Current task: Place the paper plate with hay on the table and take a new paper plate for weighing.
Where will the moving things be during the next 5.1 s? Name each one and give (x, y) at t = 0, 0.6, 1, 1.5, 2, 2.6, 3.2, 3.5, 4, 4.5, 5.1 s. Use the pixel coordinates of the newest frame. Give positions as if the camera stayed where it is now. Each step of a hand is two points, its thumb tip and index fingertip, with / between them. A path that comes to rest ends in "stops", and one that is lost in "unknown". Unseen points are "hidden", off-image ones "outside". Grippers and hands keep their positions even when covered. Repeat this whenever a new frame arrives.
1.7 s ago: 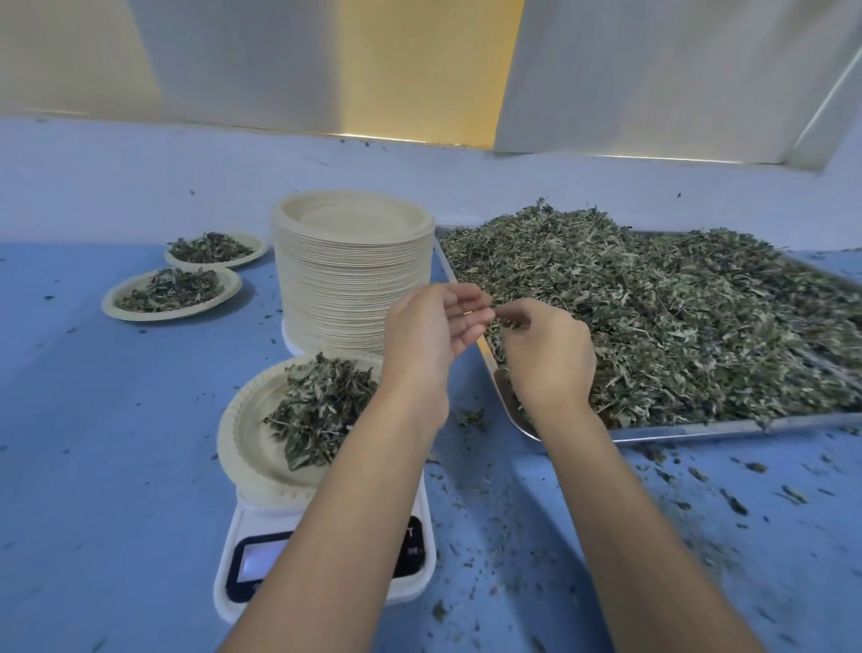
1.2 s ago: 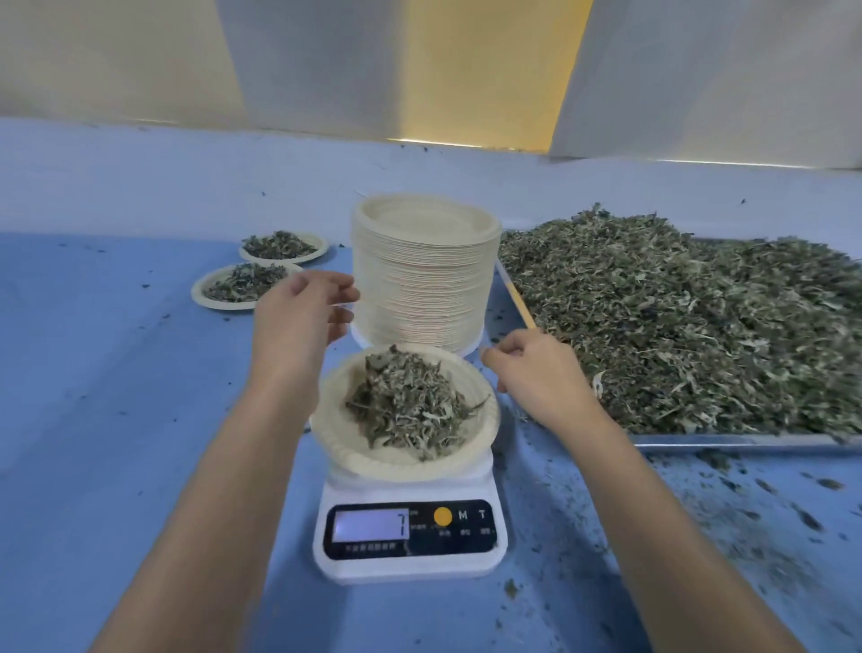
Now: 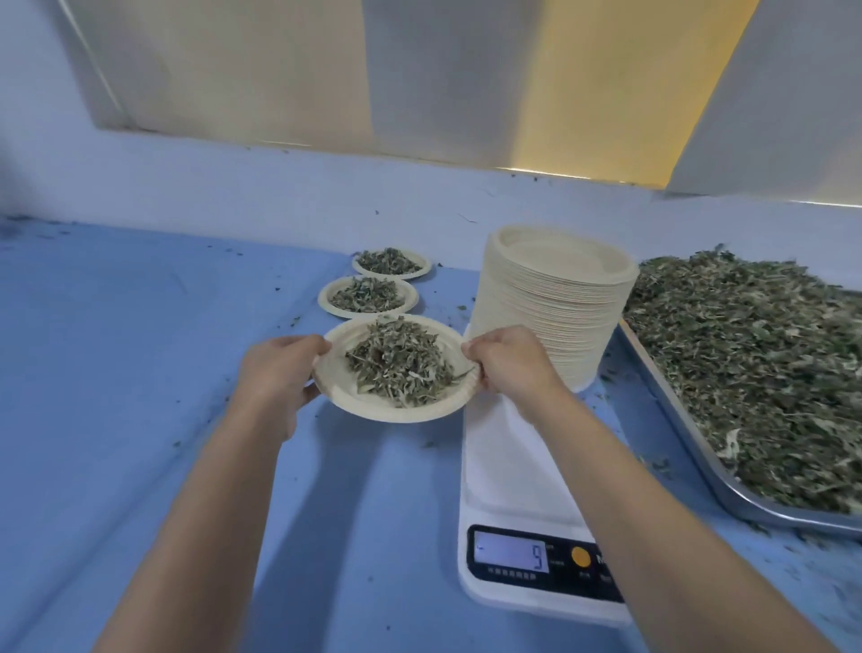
paper plate with hay: (396, 368) (327, 357) stops
paper plate: (563, 256) (563, 256) (563, 256) (563, 256) (563, 256) (557, 246) (567, 219) (545, 215) (572, 285) (553, 425) (546, 443)
left hand: (326, 347)/(331, 344) (254, 360)/(262, 339) (253, 357)/(260, 334) (248, 340)/(255, 317) (440, 307)/(471, 292) (455, 314)/(485, 301) (460, 317)/(489, 303) (447, 260)/(470, 272) (464, 281)/(469, 231) (464, 387)/(451, 396) (468, 384)/(443, 402)
right hand: (463, 348)/(466, 370) (391, 347)/(389, 345) (380, 342)/(382, 346) (399, 332)/(394, 339) (543, 241)/(529, 231) (548, 263)/(547, 276) (553, 242)/(535, 234) (537, 274)/(520, 254) (641, 272)/(655, 216) (597, 380)/(590, 363) (595, 377)/(587, 378)

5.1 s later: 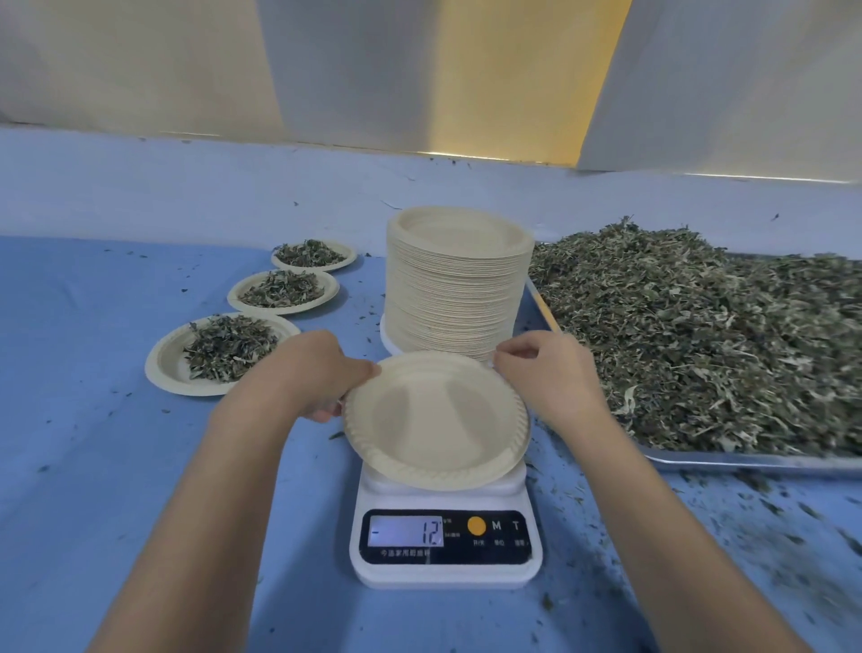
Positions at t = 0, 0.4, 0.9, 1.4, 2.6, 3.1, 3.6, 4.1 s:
handful of hay: hidden hidden hidden hidden (630, 349) (622, 322) (434, 309) (440, 375)
left hand: (370, 369)/(348, 390) (489, 327)/(491, 331) (585, 342)/(580, 343) (584, 343)/(579, 345) (588, 316)/(596, 333) (575, 285)/(599, 293) (405, 315)/(434, 313) (373, 312)/(381, 307)
right hand: (497, 349)/(491, 352) (602, 358)/(592, 338) (613, 389)/(593, 373) (599, 387)/(591, 354) (639, 336)/(649, 321) (631, 311)/(627, 291) (435, 318)/(424, 291) (442, 354)/(423, 333)

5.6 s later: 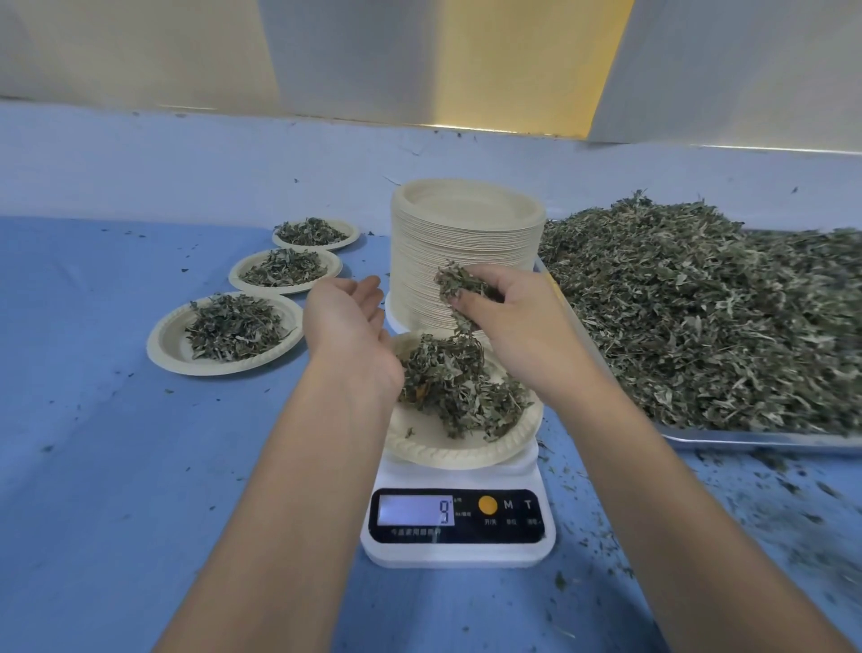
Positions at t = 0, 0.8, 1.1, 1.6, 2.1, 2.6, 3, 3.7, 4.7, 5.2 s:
small clump of hay: (461, 285) (429, 311) (528, 279) hidden hidden hidden hidden hidden hidden hidden
small clump of hay: hidden hidden hidden hidden hidden (453, 357) (446, 336) (439, 297) (384, 291) (398, 296)
left hand: (356, 283)/(387, 273) (429, 281)/(451, 272) (531, 254)/(545, 240) (641, 240)/(653, 284) (445, 265)/(472, 261) (369, 282)/(394, 264) (373, 280)/(397, 265) (412, 260)/(448, 270) (364, 258)/(391, 261) (382, 263)/(409, 266)
right hand: (450, 289)/(437, 278) (410, 288)/(402, 251) (535, 245)/(507, 232) (663, 299)/(648, 265) (480, 299)/(460, 289) (419, 382)/(426, 334) (448, 339)/(436, 320) (440, 298)/(443, 278) (428, 341)/(428, 334) (442, 313)/(436, 281)

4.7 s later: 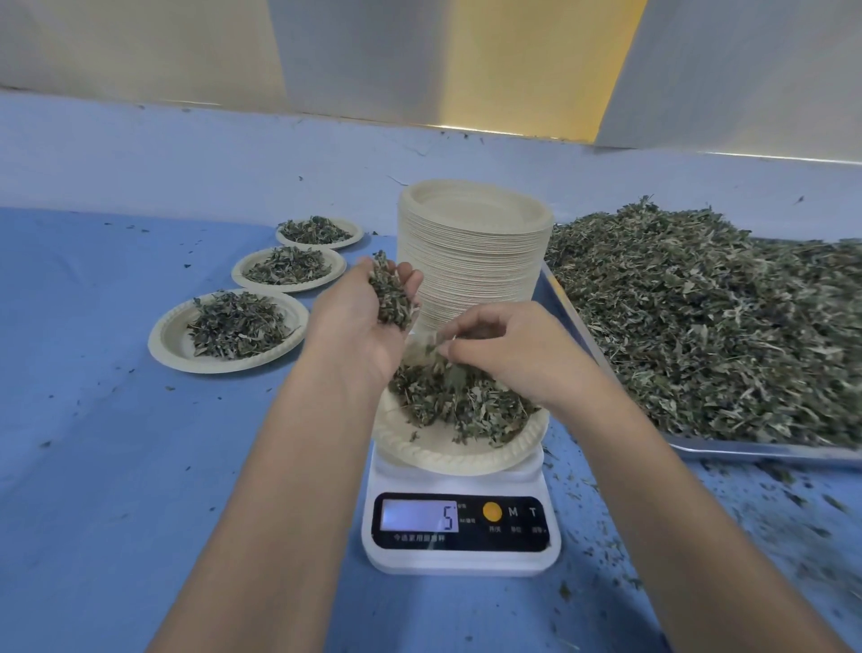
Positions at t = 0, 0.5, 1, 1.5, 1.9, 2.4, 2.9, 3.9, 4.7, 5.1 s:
small clump of hay: (391, 292) (404, 297) (432, 292) (431, 302) (377, 286) (392, 287) (441, 300) (395, 291) (437, 300) (448, 300)
left hand: (371, 258)/(398, 262) (389, 264)/(417, 268) (432, 268)/(446, 273) (405, 269)/(436, 267) (369, 269)/(396, 266) (392, 271)/(415, 263) (456, 281)/(466, 277) (396, 273)/(413, 267) (437, 271)/(447, 271) (445, 259)/(468, 265)
right hand: (434, 343)/(435, 336) (449, 316)/(444, 284) (418, 309)/(427, 276) (447, 299)/(456, 282) (462, 305)/(469, 291) (445, 316)/(444, 300) (430, 302)/(446, 267) (440, 435)/(421, 398) (459, 304)/(463, 277) (461, 302)/(460, 278)

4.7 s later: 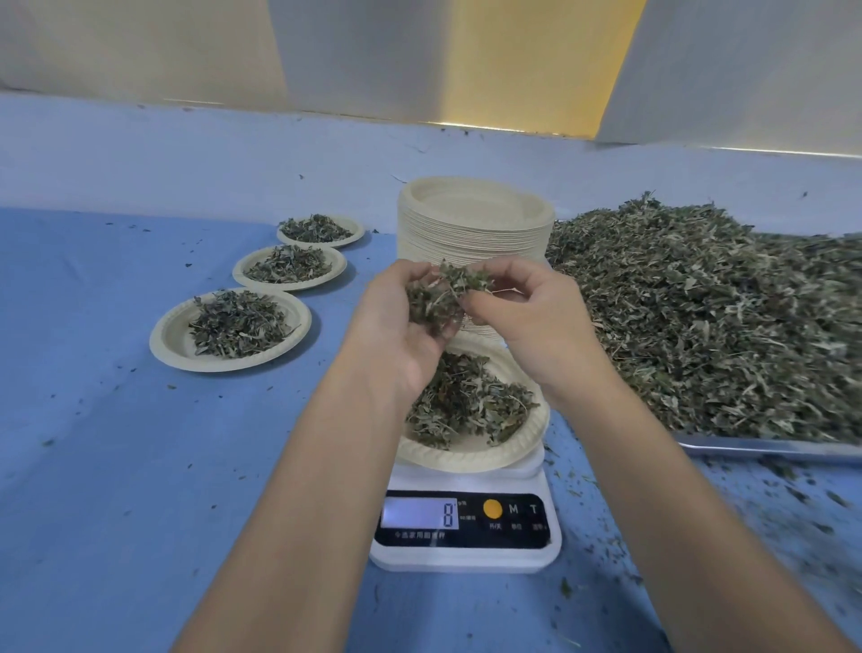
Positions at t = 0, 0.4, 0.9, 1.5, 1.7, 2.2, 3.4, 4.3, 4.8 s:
small clump of hay: (436, 298) (447, 298) (449, 302) (400, 298) (399, 298) (389, 302) (442, 315) hidden hidden
left hand: (436, 268)/(446, 268) (444, 256)/(467, 261) (448, 245)/(480, 266) (394, 261)/(413, 271) (390, 260)/(409, 269) (372, 251)/(401, 266) (444, 275)/(459, 280) (706, 264)/(664, 299) (622, 274)/(636, 257)
right hand: (458, 301)/(461, 274) (460, 299)/(459, 275) (456, 304)/(444, 261) (448, 335)/(449, 327) (422, 370)/(427, 337) (442, 344)/(436, 336) (441, 300)/(449, 277) (717, 308)/(691, 291) (636, 300)/(640, 270)

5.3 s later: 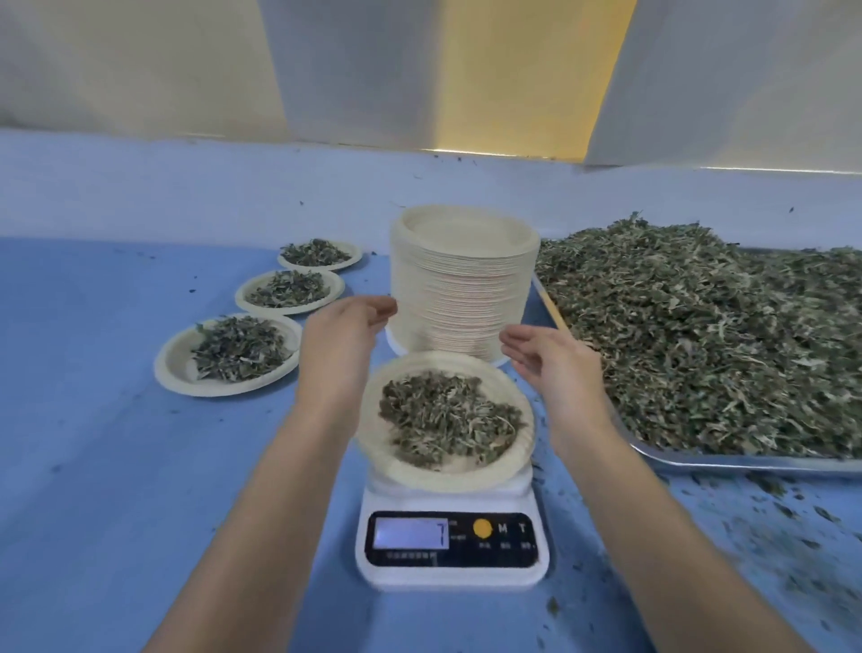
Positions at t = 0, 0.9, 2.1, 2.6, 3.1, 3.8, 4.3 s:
paper plate: (444, 420) (402, 401) hidden hidden (119, 479) stops
paper plate: (466, 232) (466, 232) (466, 232) (466, 232) (466, 232) (459, 227) (407, 205)
handful of hay: (447, 417) (406, 397) hidden hidden (138, 472) stops
left hand: (369, 314)/(399, 299) (335, 356)/(339, 325) (289, 317)/(308, 309) (297, 318)/(317, 314) (327, 263)/(346, 251) (391, 292)/(407, 281) (340, 215)/(360, 236)
right hand: (524, 345)/(507, 328) (472, 350)/(455, 323) unknown

